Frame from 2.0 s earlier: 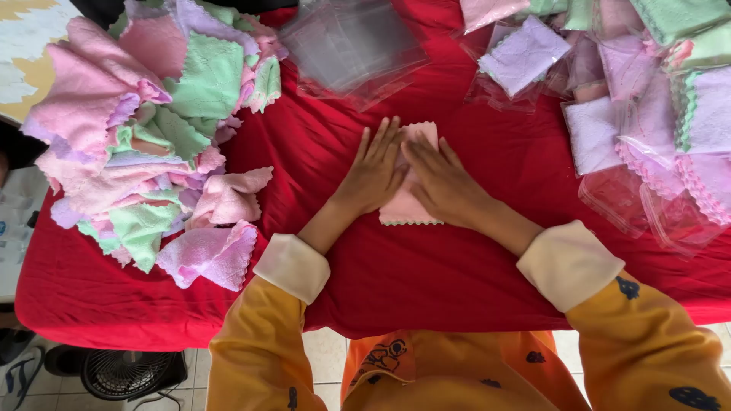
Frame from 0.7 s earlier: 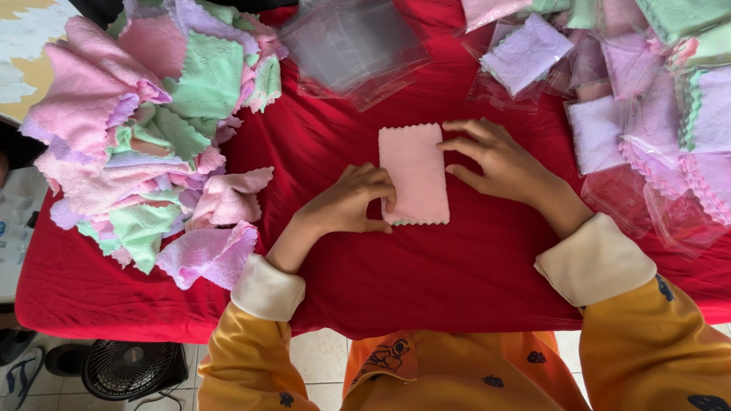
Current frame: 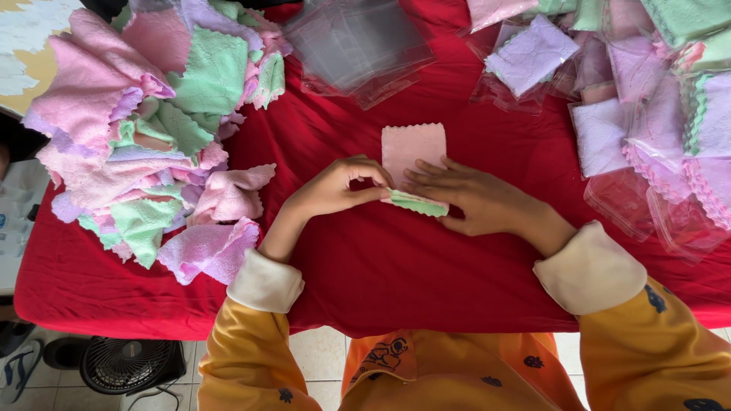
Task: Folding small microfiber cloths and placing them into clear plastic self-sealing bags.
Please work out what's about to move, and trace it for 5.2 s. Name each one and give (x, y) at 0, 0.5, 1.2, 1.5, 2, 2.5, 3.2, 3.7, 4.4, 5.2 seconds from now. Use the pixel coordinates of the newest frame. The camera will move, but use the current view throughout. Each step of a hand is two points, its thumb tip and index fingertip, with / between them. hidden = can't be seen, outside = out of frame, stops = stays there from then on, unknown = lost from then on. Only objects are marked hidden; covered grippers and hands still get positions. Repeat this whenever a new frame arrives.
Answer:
pink cloth with green underside: (415, 169) (415, 187) (414, 180) (407, 181) (414, 188) (419, 179) (423, 177) (423, 177) (423, 177) (419, 164)
clear plastic bag: hidden hidden hidden hidden hidden hidden (378, 43) (439, 83) (425, 171) (433, 185)
left hand: (390, 198)/(391, 198) (401, 248)/(410, 200) (390, 158)/(387, 164) (393, 160)/(385, 164) (440, 195)/(429, 148) (430, 187)/(404, 141) (376, 60)/(379, 53) (420, 98)/(415, 92) (411, 166)/(434, 162) (431, 187)/(447, 182)
right hand: (438, 216)/(403, 190) (433, 215)/(414, 213) (433, 158)/(436, 166) (417, 169)/(409, 142) (404, 196)/(402, 162) (417, 195)/(430, 150) (428, 162)/(425, 133) (519, 82)/(473, 90) (451, 148)/(443, 145) (433, 168)/(426, 149)

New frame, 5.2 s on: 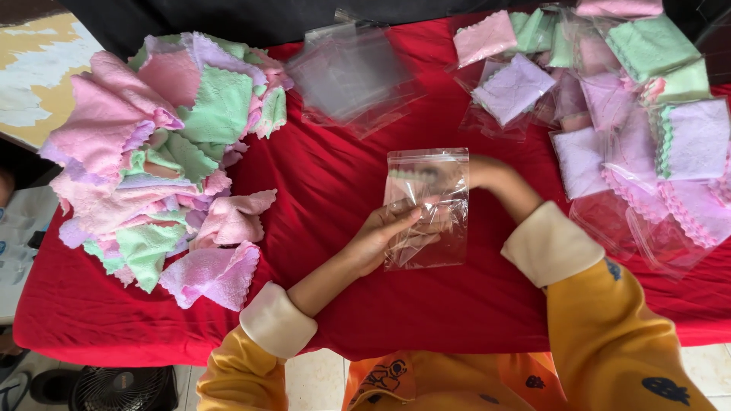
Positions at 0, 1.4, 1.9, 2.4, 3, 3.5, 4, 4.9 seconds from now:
pink cloth with green underside: (413, 188) (447, 168) (437, 172) (442, 170) (457, 193) (450, 202) (444, 210) (426, 215)
clear plastic bag: (426, 208) (427, 227) (426, 229) (420, 232) (415, 233) (415, 239) stops
left hand: (424, 210)/(439, 205) (418, 216)/(436, 200) (403, 201)/(422, 180) (397, 192)/(413, 173) (407, 211)/(420, 181) (411, 212)/(421, 175) (414, 217)/(425, 198) (403, 218)/(416, 207)
right hand: (428, 192)/(420, 174) (456, 171)/(441, 136) (448, 176)/(435, 136) (456, 172)/(446, 131) (449, 188)/(432, 161) (428, 210)/(413, 180) (438, 199)/(412, 171) (421, 216)/(402, 176)

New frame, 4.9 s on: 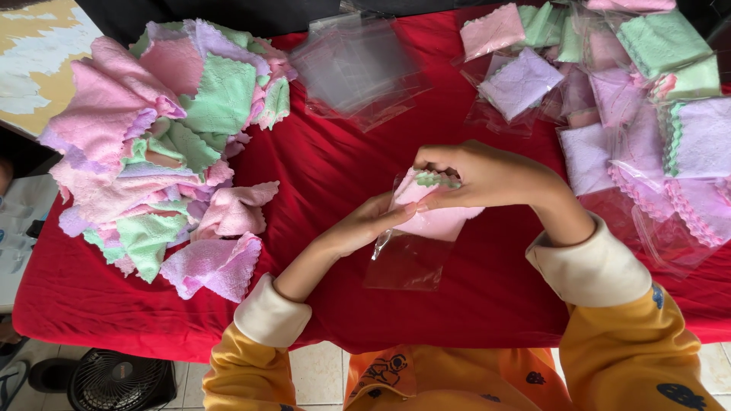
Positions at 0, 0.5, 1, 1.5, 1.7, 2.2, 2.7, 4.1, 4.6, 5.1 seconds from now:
pink cloth with green underside: (432, 208) (425, 214) (415, 216) (411, 234) (410, 229) (396, 230) (410, 224) (418, 199) stops
clear plastic bag: (416, 237) (413, 235) (407, 227) (410, 229) (408, 225) (398, 224) (412, 208) (418, 179) (409, 179) (411, 180)
left hand: (407, 212)/(419, 200) (406, 214)/(418, 202) (410, 205)/(420, 190) (415, 216)/(428, 177) (406, 210)/(419, 166) (405, 204)/(415, 159) (404, 212)/(402, 158) (391, 175)/(380, 172) (415, 197)/(405, 163) (428, 200)/(407, 170)
right hand: (426, 209)/(407, 169) (425, 209)/(410, 187) (424, 207)/(417, 193) (405, 218)/(400, 215) (416, 210)/(402, 211) (412, 219)/(402, 213) (426, 201)/(407, 189) (442, 169)/(442, 165) (412, 195)/(414, 159) (416, 199)/(415, 163)

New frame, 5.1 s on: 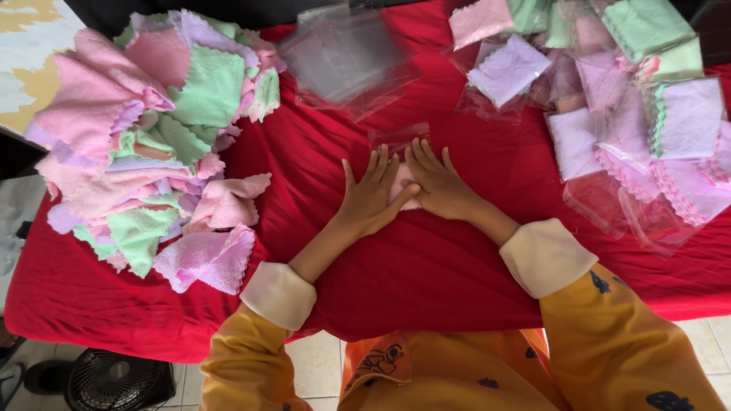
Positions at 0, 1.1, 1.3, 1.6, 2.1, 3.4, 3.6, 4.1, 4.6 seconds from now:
pink cloth with green underside: (404, 185) (414, 169) (460, 83) (444, 55) (474, 37) (503, 23) (512, 20) stops
clear plastic bag: (402, 169) (413, 153) (462, 72) (446, 48) (476, 30) (503, 21) (511, 18) stops
green cloth with lilac underside: (209, 88) (209, 88) (209, 88) (209, 88) (209, 88) (413, 118) (419, 95) (415, 184) (416, 182)
left hand: (418, 187)/(398, 159) (380, 167)/(376, 154) (373, 162)/(374, 152) (375, 166)/(375, 153) (379, 165)/(372, 150) (336, 121)/(328, 115) (334, 124)/(341, 115) (414, 208)/(409, 176) (400, 204)/(385, 158)
right hand: (407, 188)/(406, 152) (438, 159)/(445, 118) (498, 83)/(523, 51) (468, 113)/(485, 81) (442, 72)/(446, 53) (488, 32)/(488, 25) (520, 89)/(515, 82) (426, 207)/(417, 180) (430, 187)/(435, 146)

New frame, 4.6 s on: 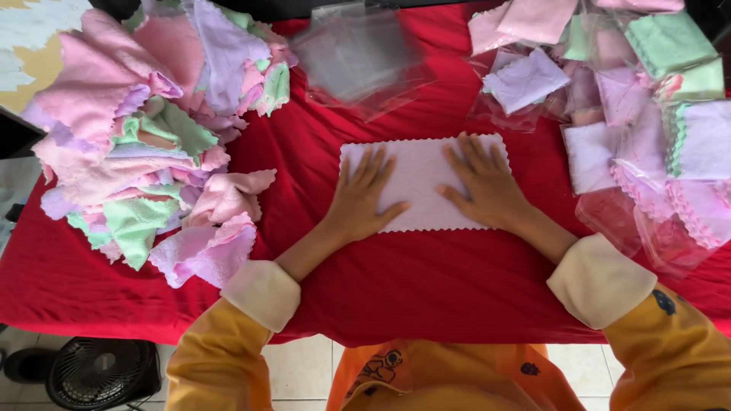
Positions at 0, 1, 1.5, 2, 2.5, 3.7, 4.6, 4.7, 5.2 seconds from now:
green cloth with lilac underside: (425, 184) (429, 184) (449, 180) (452, 182) (447, 184) (416, 178) (416, 187) stops
left hand: (408, 206)/(395, 158) (349, 218)/(338, 211) (421, 201)/(416, 186) (425, 190)/(421, 153) (422, 219)/(416, 153) (391, 152)/(391, 152) (413, 230)/(403, 151) (411, 236)/(399, 152) (419, 241)/(434, 187)
right hand: (440, 189)/(446, 149) (501, 156)/(495, 152) (438, 179)/(423, 180) (421, 216)/(426, 178) (481, 192)/(488, 187) (397, 211)/(397, 214) (415, 224)/(408, 156) (421, 228)/(412, 154) (450, 226)/(438, 142)

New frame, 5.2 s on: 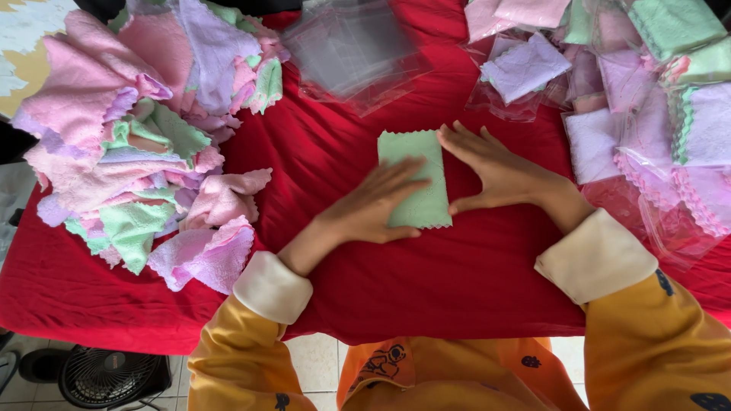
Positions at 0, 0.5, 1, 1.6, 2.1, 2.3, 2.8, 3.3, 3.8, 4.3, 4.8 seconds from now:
green cloth with lilac underside: (413, 178) (415, 175) (417, 174) (428, 194) (427, 193) (419, 195) (432, 193) (423, 196) (432, 188) stops
clear plastic bag: hidden hidden hidden hidden hidden hidden hidden hidden (358, 50) (362, 55) (492, 154)
left hand: (418, 237)/(432, 181) (420, 227)/(424, 211) (415, 210)/(413, 198) (405, 182)/(403, 187) (405, 169)/(396, 174) (405, 170)/(397, 175) (448, 209)/(435, 167) (433, 206)/(414, 156) (385, 79)/(383, 48) (381, 76)/(376, 73) (467, 208)/(471, 199)
right hand: (450, 220)/(435, 134) (465, 191)/(439, 170) (433, 210)/(418, 201) (442, 177)/(434, 186) (441, 177)/(449, 177) (425, 180)/(418, 155) (405, 225)/(405, 184) (416, 224)/(422, 170) (451, 185)/(447, 141) (460, 171)/(450, 141) (492, 142)/(480, 127)

